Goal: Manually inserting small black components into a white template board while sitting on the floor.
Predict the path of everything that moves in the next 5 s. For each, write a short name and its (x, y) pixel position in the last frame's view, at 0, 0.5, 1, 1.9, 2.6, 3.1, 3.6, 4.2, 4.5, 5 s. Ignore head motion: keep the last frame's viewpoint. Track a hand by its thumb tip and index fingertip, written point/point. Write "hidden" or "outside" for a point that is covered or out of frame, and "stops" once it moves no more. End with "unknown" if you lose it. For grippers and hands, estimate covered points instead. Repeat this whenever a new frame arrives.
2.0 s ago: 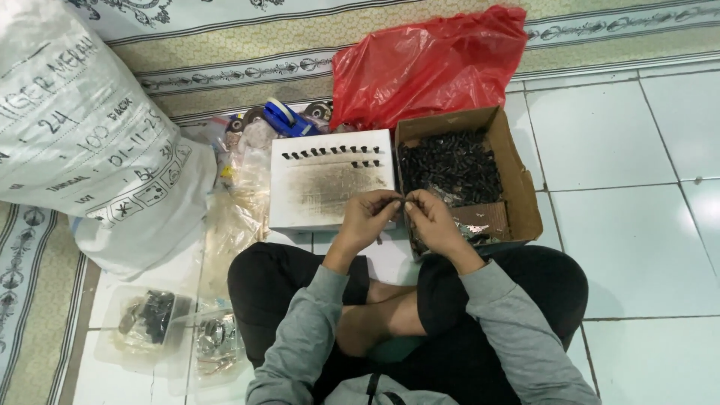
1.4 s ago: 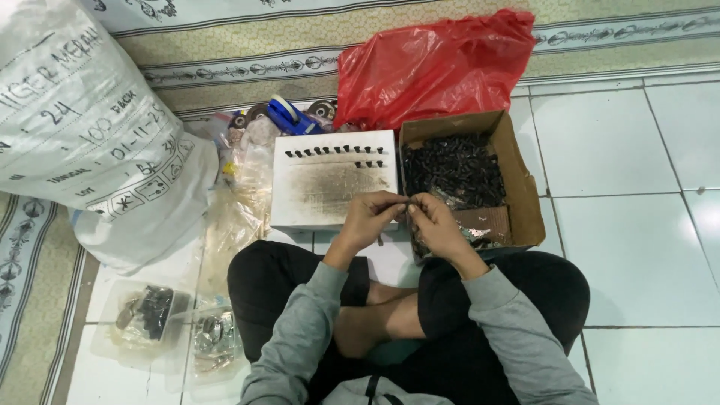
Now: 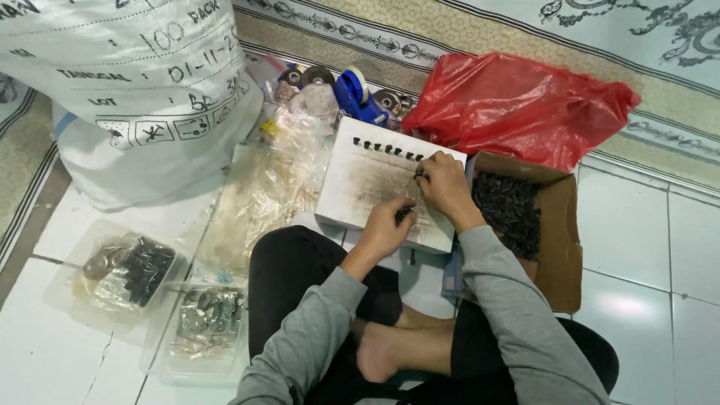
left hand: (411, 214)/(414, 204) (412, 216)/(415, 206) (473, 238)/(479, 230) (490, 239)/(490, 234) (494, 243)/(495, 234) (502, 242)/(502, 235) (501, 241)/(502, 234) (498, 236)/(500, 230) (501, 235)/(504, 229) (496, 233)/(498, 227)
right hand: (420, 180)/(421, 173) (440, 182)/(445, 168) (531, 279)/(536, 278) (503, 251)/(504, 246) (504, 257)/(501, 251) (510, 257)/(501, 255) (499, 248)/(494, 259) (495, 253)/(492, 259) (492, 247)/(489, 246) (485, 246)/(484, 240)

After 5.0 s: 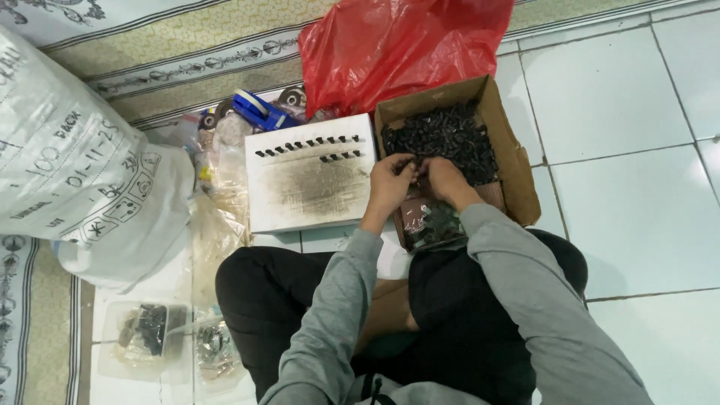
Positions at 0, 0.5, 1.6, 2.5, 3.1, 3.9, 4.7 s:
small black component: hidden hidden hidden hidden (403, 182) (399, 196) (391, 195)
left hand: (411, 166)/(413, 159) (428, 164)/(428, 157) (419, 177)/(423, 172) (424, 181)/(427, 175) (395, 192)/(398, 178) (399, 204)/(397, 193) (386, 203)/(387, 194)
right hand: (425, 179)/(425, 173) (435, 171)/(435, 163) (439, 180)/(441, 178) (432, 177)/(433, 170) (426, 174)/(425, 176) (406, 198)/(403, 198) (398, 197)/(398, 199)

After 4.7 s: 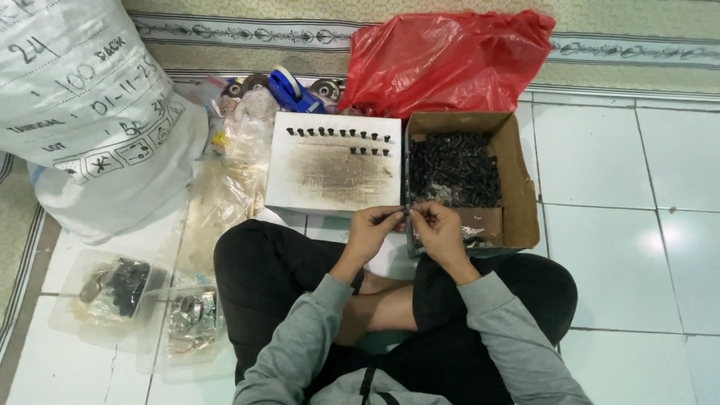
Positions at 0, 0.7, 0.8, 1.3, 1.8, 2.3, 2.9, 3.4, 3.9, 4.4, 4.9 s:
small black component: (406, 209) (354, 158) (343, 150) (351, 151) stops
small black component: hidden hidden hidden hidden hidden hidden (418, 213) (412, 206) (390, 202) (341, 187) (337, 187)
left hand: (400, 216)/(402, 208) (343, 195)/(342, 181) (341, 197)/(342, 186) (345, 195)/(347, 187) (356, 198)/(360, 190) (371, 201)/(377, 196) (415, 217)/(417, 212) (411, 211)/(414, 204) (384, 200)/(390, 194) (333, 189)/(341, 184) (329, 188)/(334, 182)
right hand: (413, 212)/(412, 215) (356, 160)/(354, 155) (344, 151)/(344, 148) (352, 155)/(349, 144) (494, 177)/(494, 168) (471, 182)/(467, 176) (423, 220)/(424, 212) (467, 211)/(468, 205) (452, 189)/(452, 188) (349, 184)/(347, 182) (342, 187)/(342, 183)

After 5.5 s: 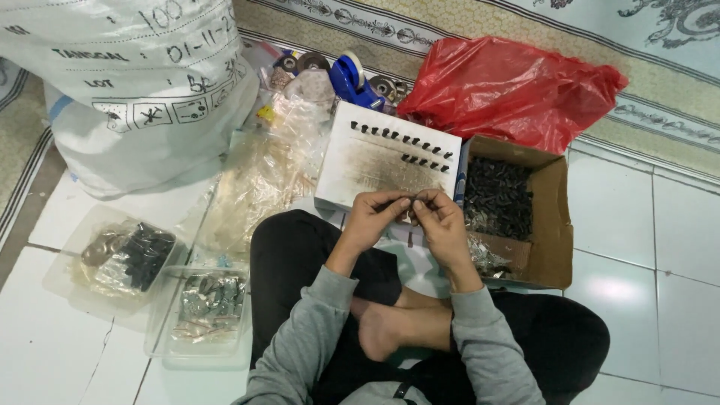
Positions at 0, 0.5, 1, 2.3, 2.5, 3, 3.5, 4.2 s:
small black component: (412, 199) (412, 197) (412, 195) (394, 153) (395, 172) stops
left hand: (407, 201)/(410, 195) (409, 198)/(411, 187) (409, 197)/(411, 192) (393, 190)/(394, 183) (394, 194)/(394, 187) (446, 233)/(450, 224) (467, 231)/(464, 235) (455, 235)/(452, 240)
right hand: (417, 204)/(415, 202) (418, 202)/(419, 197) (416, 201)/(415, 196) (396, 161)/(395, 147) (415, 162)/(415, 149) (497, 278)/(502, 271) (487, 267)/(488, 261) (487, 256)/(489, 252)

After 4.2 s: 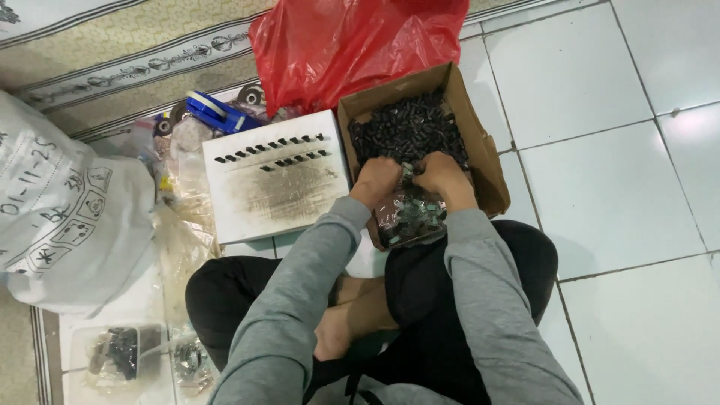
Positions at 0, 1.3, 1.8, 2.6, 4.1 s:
left hand: (388, 171)/(390, 177) (400, 163)/(403, 148) (388, 172)/(390, 167) (376, 164)/(376, 168) (290, 213)/(294, 203)
right hand: (415, 178)/(422, 170) (423, 151)/(423, 152) (430, 157)/(429, 158) (433, 159)/(431, 163) (289, 213)/(289, 213)

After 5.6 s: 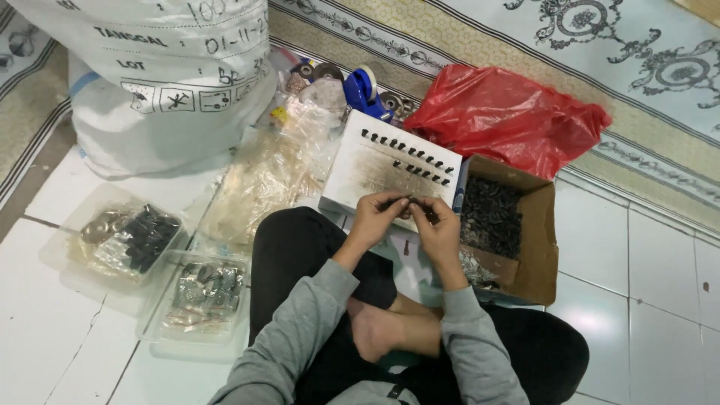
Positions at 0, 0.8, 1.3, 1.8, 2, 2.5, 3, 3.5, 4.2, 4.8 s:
small black component: (411, 200) (393, 154) (393, 158) (390, 167) stops
left hand: (406, 202)/(408, 195) (399, 199)/(402, 192) (399, 200)/(401, 193) (406, 209)/(405, 201) (422, 227)/(424, 219) (463, 235)/(462, 239) (456, 245)/(454, 247) (488, 247)/(487, 246) (457, 241)/(457, 241) (473, 249)/(471, 246)
right hand: (411, 207)/(413, 204) (395, 157)/(398, 154) (398, 163)/(401, 153) (491, 213)/(494, 204) (500, 267)/(505, 266) (486, 268)/(483, 261) (498, 258)/(495, 254) (502, 254)/(497, 250) (483, 263)/(479, 265) (476, 250)/(475, 255)

